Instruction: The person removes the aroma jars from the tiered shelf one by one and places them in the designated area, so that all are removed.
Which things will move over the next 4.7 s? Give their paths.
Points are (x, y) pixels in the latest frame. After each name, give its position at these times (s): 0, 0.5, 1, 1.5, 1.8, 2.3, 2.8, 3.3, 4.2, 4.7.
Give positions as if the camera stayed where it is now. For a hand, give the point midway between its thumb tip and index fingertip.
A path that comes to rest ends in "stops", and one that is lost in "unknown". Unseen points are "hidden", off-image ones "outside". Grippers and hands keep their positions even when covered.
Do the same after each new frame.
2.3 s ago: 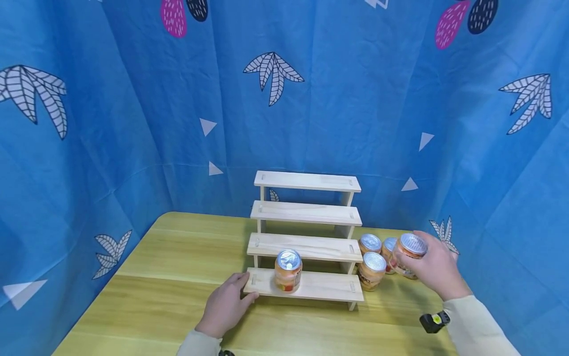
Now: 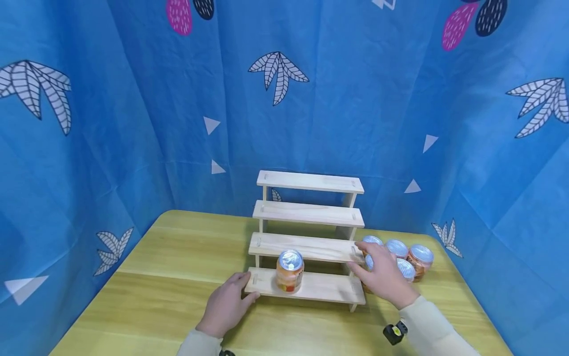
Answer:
orange aroma jar with silver lid: (290, 271) (290, 271) (290, 271) (290, 271) (289, 270) (294, 271) (316, 268) (335, 265) (383, 260) (426, 254)
right hand: (352, 251) (327, 255) (306, 259) (292, 264) (288, 264) (291, 264) (313, 259) (333, 255) (381, 246) (425, 241)

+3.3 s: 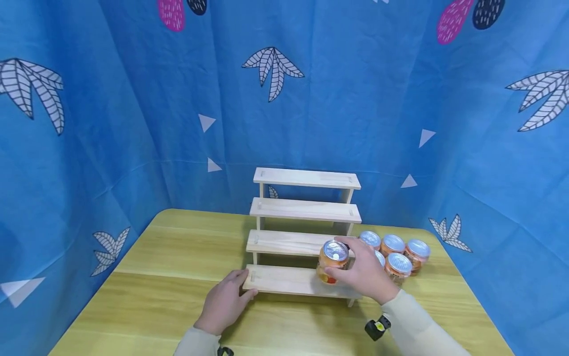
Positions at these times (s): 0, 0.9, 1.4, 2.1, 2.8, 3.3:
orange aroma jar with silver lid: (333, 261) (380, 255) (423, 249) (433, 258) (426, 277) (422, 280)
right hand: (330, 252) (377, 242) (422, 236) (433, 246) (425, 264) (420, 268)

